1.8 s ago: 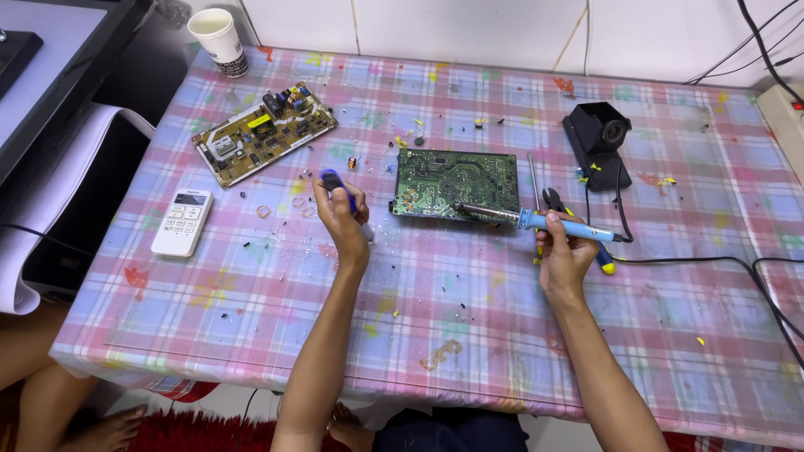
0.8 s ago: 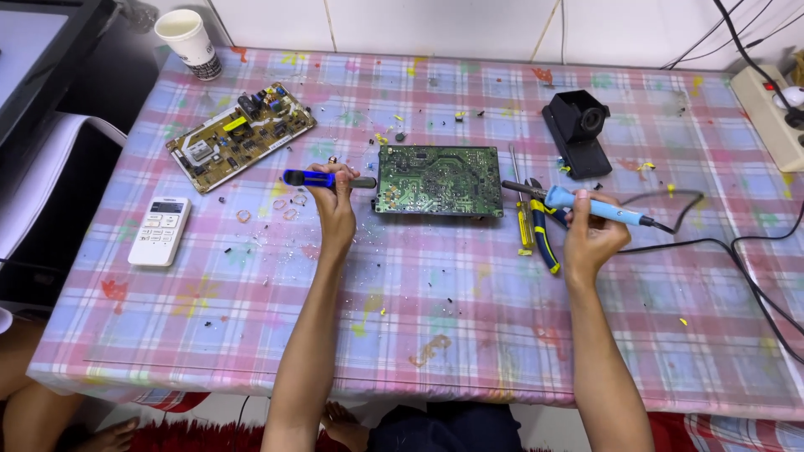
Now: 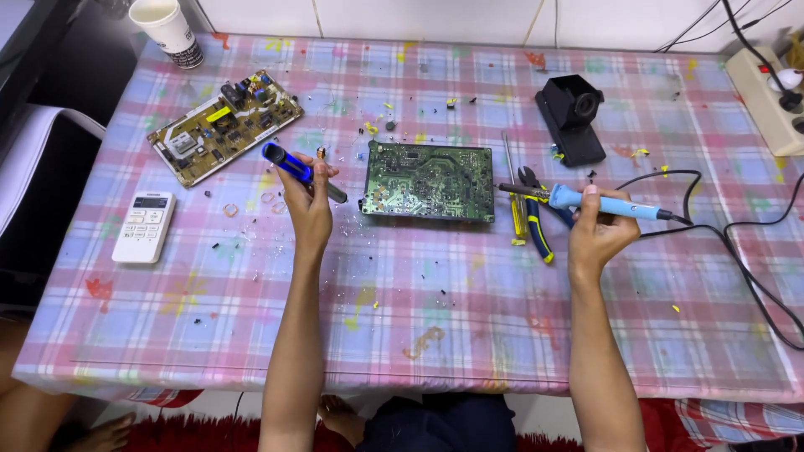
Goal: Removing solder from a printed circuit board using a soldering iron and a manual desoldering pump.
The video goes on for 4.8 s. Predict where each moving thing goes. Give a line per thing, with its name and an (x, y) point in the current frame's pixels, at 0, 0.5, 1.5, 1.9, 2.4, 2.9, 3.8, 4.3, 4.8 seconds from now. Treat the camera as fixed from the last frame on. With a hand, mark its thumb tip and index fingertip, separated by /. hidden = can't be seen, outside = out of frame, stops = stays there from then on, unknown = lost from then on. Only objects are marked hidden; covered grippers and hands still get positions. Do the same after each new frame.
light blue soldering iron: (573, 198) (578, 197) (580, 196) (657, 154) (633, 128) (623, 136) stops
blue and silver desoldering pump: (308, 176) (305, 176) (297, 200) (310, 171) (310, 170) (342, 174) (286, 177) (227, 187) (257, 173)
small copper coil with loose wire: (320, 153) (320, 153) (320, 153) (320, 153) (320, 153) (320, 153) (320, 153) (320, 153) (328, 135)
left hand: (317, 162)/(310, 159) (313, 161)/(299, 146) (274, 179)/(266, 190) (315, 163)/(301, 150) (315, 162)/(298, 148) (352, 173)/(332, 149) (309, 166)/(288, 159) (244, 167)/(221, 170) (276, 159)/(261, 152)
right hand: (593, 185)/(586, 194) (600, 183)/(588, 190) (606, 188)/(595, 195) (680, 156)/(672, 162) (655, 126)/(651, 131) (612, 162)/(620, 159) (551, 179)/(555, 170) (347, 126)/(357, 98) (320, 55)/(314, 57)

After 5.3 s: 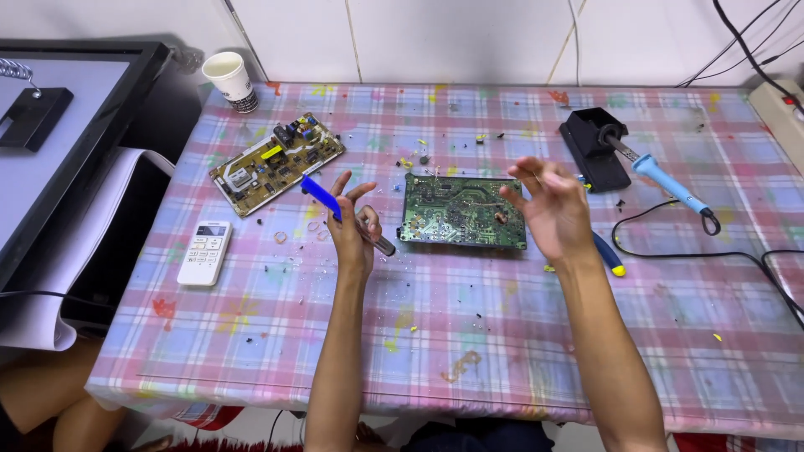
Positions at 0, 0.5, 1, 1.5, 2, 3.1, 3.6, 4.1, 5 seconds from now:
blue and silver desoldering pump: (348, 216) (366, 218) (386, 212) (362, 216) (336, 211) (431, 229) (434, 230) (421, 229) (430, 232)
small copper coil with loose wire: (500, 218) (508, 247) (516, 277) (525, 308) (547, 293) (497, 309) hidden hidden (465, 279)
left hand: (339, 193)/(348, 175) (380, 194)/(383, 193) (371, 198)/(381, 191) (348, 204)/(365, 194) (310, 204)/(333, 178) (461, 248)/(446, 240) (466, 244)/(453, 237) (458, 234)/(443, 228) (457, 235)/(456, 233)
right hand: (547, 175)/(545, 189) (604, 193)/(593, 211) (553, 211)/(549, 225) (554, 224)/(538, 200) (561, 210)/(561, 188) (471, 249)/(470, 247) (473, 241)/(471, 239) stops

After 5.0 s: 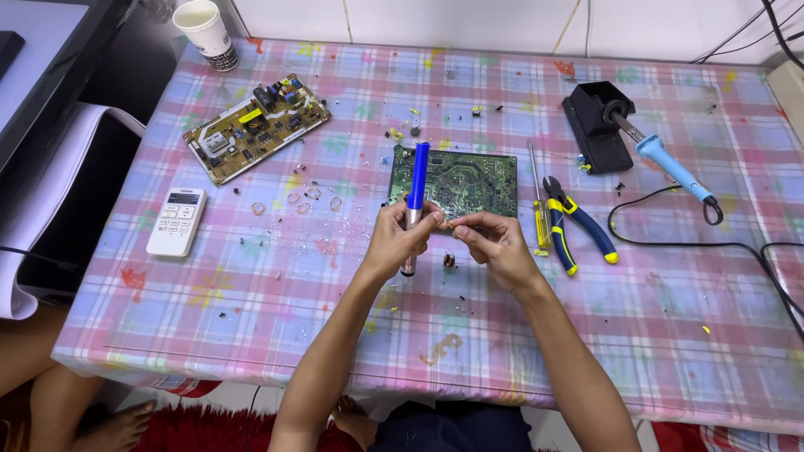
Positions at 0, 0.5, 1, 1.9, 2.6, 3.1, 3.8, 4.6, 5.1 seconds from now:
blue and silver desoldering pump: (415, 210) (425, 215) (439, 235) (422, 220) (430, 225) (434, 229) (392, 193) (401, 201) (383, 194)
small copper coil with loose wire: (448, 261) (459, 272) (464, 294) (474, 285) (481, 282) (481, 281) (479, 282) hidden hidden
left hand: (443, 214)/(442, 212) (450, 225)/(447, 217) (436, 228)/(445, 227) (447, 227)/(444, 220) (447, 224)/(445, 225) (445, 234)/(446, 223) (380, 179)/(402, 179) (390, 184)/(415, 184) (378, 188)/(387, 178)
right hand: (457, 226)/(452, 221) (458, 223)/(456, 221) (461, 233)/(458, 228) (455, 225)/(450, 222) (456, 225)/(453, 225) (460, 227)/(461, 231) (465, 223)/(460, 220) (468, 238)/(455, 243) (468, 226)/(465, 226)

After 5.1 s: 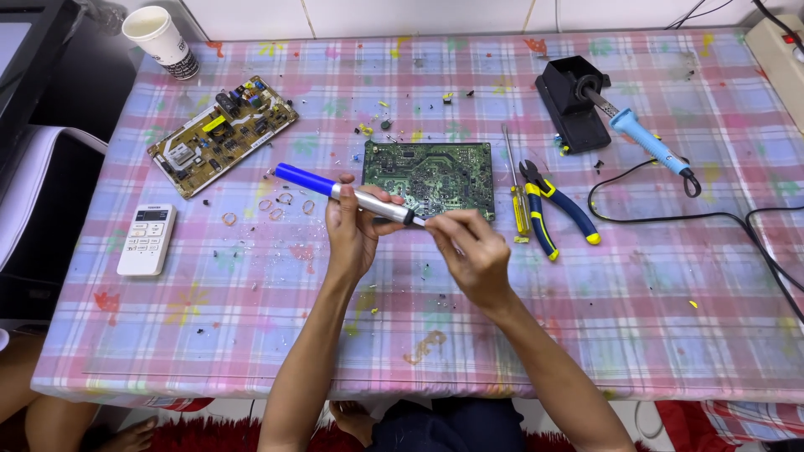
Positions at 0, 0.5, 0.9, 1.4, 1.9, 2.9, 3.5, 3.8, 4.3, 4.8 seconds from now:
blue and silver desoldering pump: (349, 195) (406, 227) (412, 229) (399, 233) (405, 225) (394, 221) (415, 251) (400, 235) (401, 222) (397, 217)
small copper coil with loose wire: hidden (429, 258) (451, 269) (477, 283) hidden hidden hidden hidden (437, 275) (451, 283)
left hand: (343, 190)/(353, 178) (437, 237)/(433, 226) (417, 225)/(417, 226) (415, 228)/(413, 229) (420, 225)/(414, 225) (422, 221)/(420, 215) (415, 222)/(422, 220) (417, 219)/(420, 220) (419, 222)/(409, 235) (420, 223)/(416, 226)

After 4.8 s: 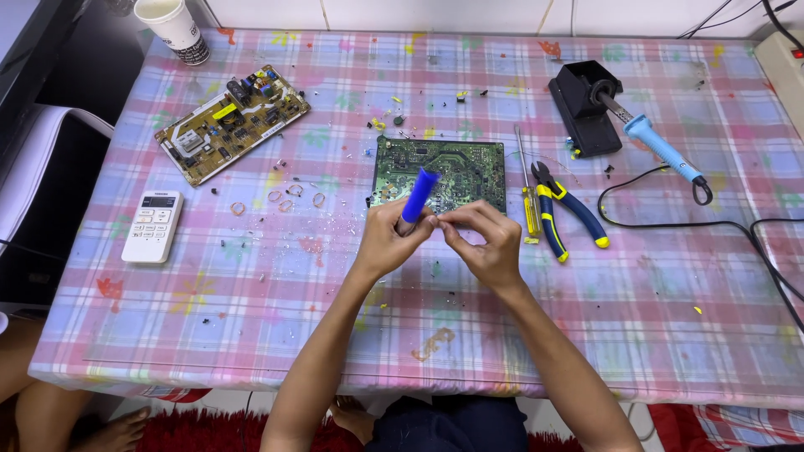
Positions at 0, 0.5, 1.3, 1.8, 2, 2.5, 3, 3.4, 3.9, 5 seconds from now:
blue and silver desoldering pump: (412, 212) (430, 241) (339, 182) (373, 193) (371, 190) (366, 191) (342, 187) (352, 190) (332, 188) (348, 184)
small copper coil with loose wire: (466, 280) (481, 289) (446, 268) hidden hidden hidden hidden hidden (458, 267) (462, 240)
left hand: (435, 219)/(431, 223) (436, 225)/(437, 222) (328, 168)/(348, 163) (360, 177)/(381, 173) (359, 177)/(379, 173) (358, 182)/(377, 178) (335, 178)/(353, 176) (352, 183)/(364, 180) (334, 181)/(345, 176) (361, 183)/(364, 173)
right hand: (443, 220)/(440, 220) (445, 222)/(442, 221) (440, 221)/(435, 219) (442, 227)/(432, 232) (444, 223)/(436, 228) (441, 222)/(436, 221) (454, 212)/(443, 205) (436, 222)/(428, 213) (445, 216)/(443, 216) (453, 209)/(463, 214)

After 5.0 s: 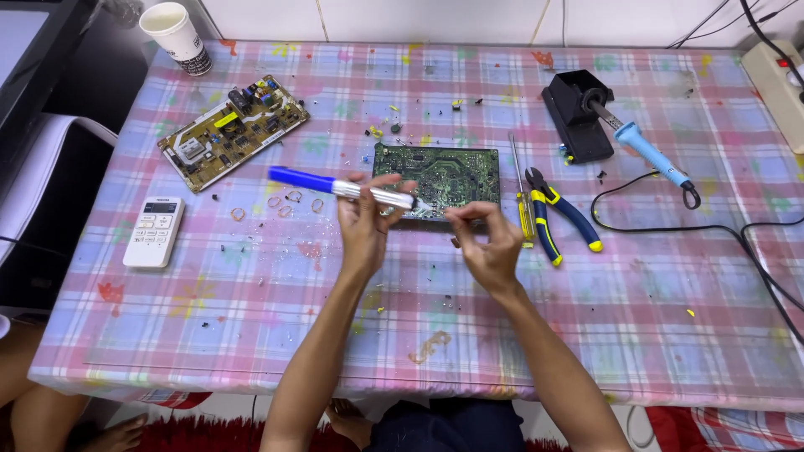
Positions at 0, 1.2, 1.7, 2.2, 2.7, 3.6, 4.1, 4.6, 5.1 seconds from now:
blue and silver desoldering pump: (345, 188) (338, 179) (326, 190) (415, 193) (438, 168) (427, 170) (415, 173) (386, 161) (342, 173)
small copper coil with loose wire: (456, 242) hidden hidden (565, 227) (565, 227) (565, 227) (565, 227) hidden hidden
left hand: (358, 187)/(361, 178) (322, 173)/(352, 156) (357, 182)/(348, 173) (416, 202)/(409, 202) (442, 220)/(436, 209) (425, 208)/(423, 204) (410, 209)/(413, 215) (405, 193)/(407, 175) (369, 181)/(361, 167)
right hand: (448, 213)/(458, 218) (472, 198)/(482, 210) (557, 179)/(551, 175) (401, 206)/(407, 165) (450, 128)/(422, 170) (472, 128)/(398, 153) (420, 151)/(395, 134) (517, 136)/(515, 116) (510, 223)/(510, 221)

